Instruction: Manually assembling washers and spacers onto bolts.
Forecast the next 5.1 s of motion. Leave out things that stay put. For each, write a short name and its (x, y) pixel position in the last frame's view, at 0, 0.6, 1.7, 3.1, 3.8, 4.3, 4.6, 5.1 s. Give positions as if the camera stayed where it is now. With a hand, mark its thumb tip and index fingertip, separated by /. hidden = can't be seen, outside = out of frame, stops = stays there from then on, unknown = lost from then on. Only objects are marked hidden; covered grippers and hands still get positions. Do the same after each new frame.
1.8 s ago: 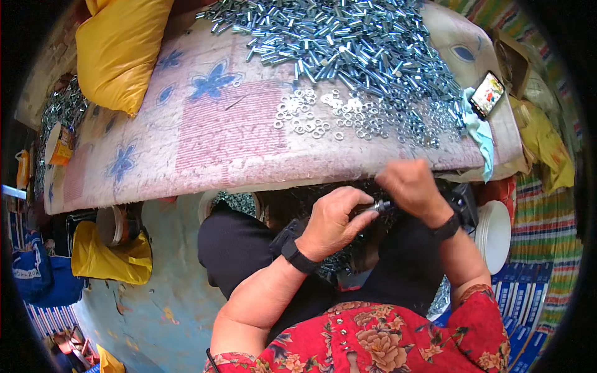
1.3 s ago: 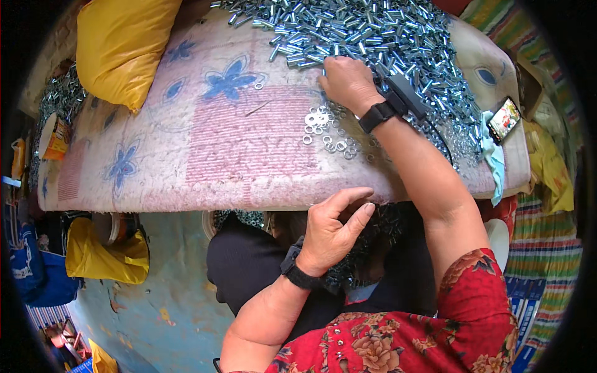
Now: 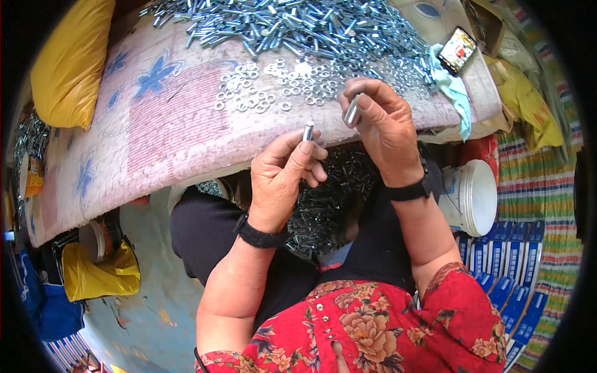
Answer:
silver threaded bolt: (308, 133) (307, 145) (236, 131) (333, 130) (323, 127) (327, 141) (331, 146) (331, 161)
silver spacer sleeve: (353, 111) (312, 137) (238, 143) (328, 142) hidden hidden hidden hidden
flat silver washer: hidden hidden hidden (331, 136) (322, 133) (327, 144) (329, 148) (329, 162)
silver hex nut: hidden hidden hidden hidden (326, 112) (332, 133) (336, 140) (336, 161)
left hand: (302, 143)/(312, 133) (308, 155)/(308, 132) (234, 148)/(246, 132) (327, 148)/(336, 139) (318, 143)/(329, 135) (322, 152)/(332, 140) (322, 158)/(332, 144) (325, 168)/(338, 157)
right hand: (361, 98)/(349, 93) (320, 140)/(319, 122) (231, 82)/(230, 78) (353, 93)/(351, 85) (333, 117)/(331, 106) (344, 136)/(340, 123) (346, 144)/(345, 132) (342, 150)/(350, 144)

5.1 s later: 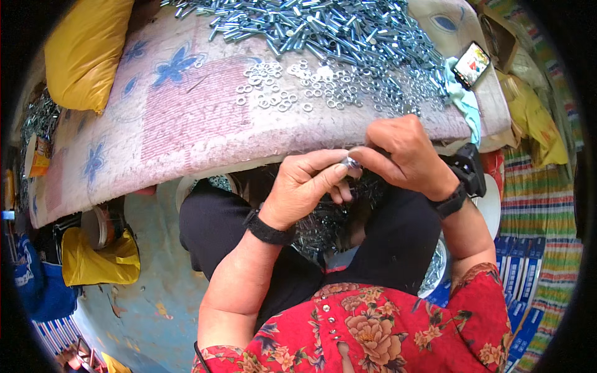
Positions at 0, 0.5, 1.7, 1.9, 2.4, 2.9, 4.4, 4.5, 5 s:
silver threaded bolt: (349, 164) (341, 143) hidden hidden hidden hidden hidden hidden hidden
flat silver washer: (347, 165) (338, 148) hidden hidden hidden hidden hidden hidden hidden
silver hex nut: (354, 164) (341, 142) hidden hidden hidden hidden hidden hidden hidden
silver threaded bolt: hidden hidden hidden hidden (307, 142) (300, 140) (271, 130) stops
silver spacer sleeve: hidden hidden hidden hidden hidden (312, 37) (271, 144) (271, 144) (273, 139)
left hand: (343, 170)/(355, 161) (327, 157)/(340, 145) (316, 149)/(321, 135) (323, 160)/(331, 149) (303, 155)/(316, 152) (298, 152)/(310, 147) (279, 150)/(279, 131) (279, 150)/(279, 131) (277, 146)/(283, 128)
right hand: (361, 153)/(369, 149) (356, 213)/(348, 182) (356, 87)/(363, 89) (330, 146)/(338, 144) (344, 28)/(342, 22) (318, 45)/(313, 31) (265, 87)/(268, 77) (265, 87)/(268, 77) (266, 73)/(270, 71)

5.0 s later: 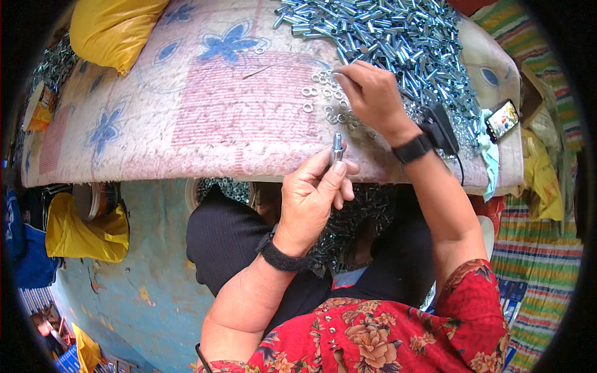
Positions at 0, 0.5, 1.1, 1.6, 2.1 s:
silver threaded bolt: (337, 144) (381, 169) (400, 181) (403, 176) (412, 183)
silver spacer sleeve: (336, 158) (378, 176) hidden hidden hidden
flat silver washer: (336, 73) (386, 170) (398, 185) (401, 180) (412, 186)
left hand: (342, 167)/(346, 148) (380, 183)/(384, 173) (396, 191)/(399, 181) (399, 187)/(403, 181) (410, 193)/(416, 183)
right hand: (337, 84)/(340, 83) (392, 170)/(392, 159) (419, 162)/(421, 157) (426, 109)/(428, 107) (430, 187)/(434, 177)

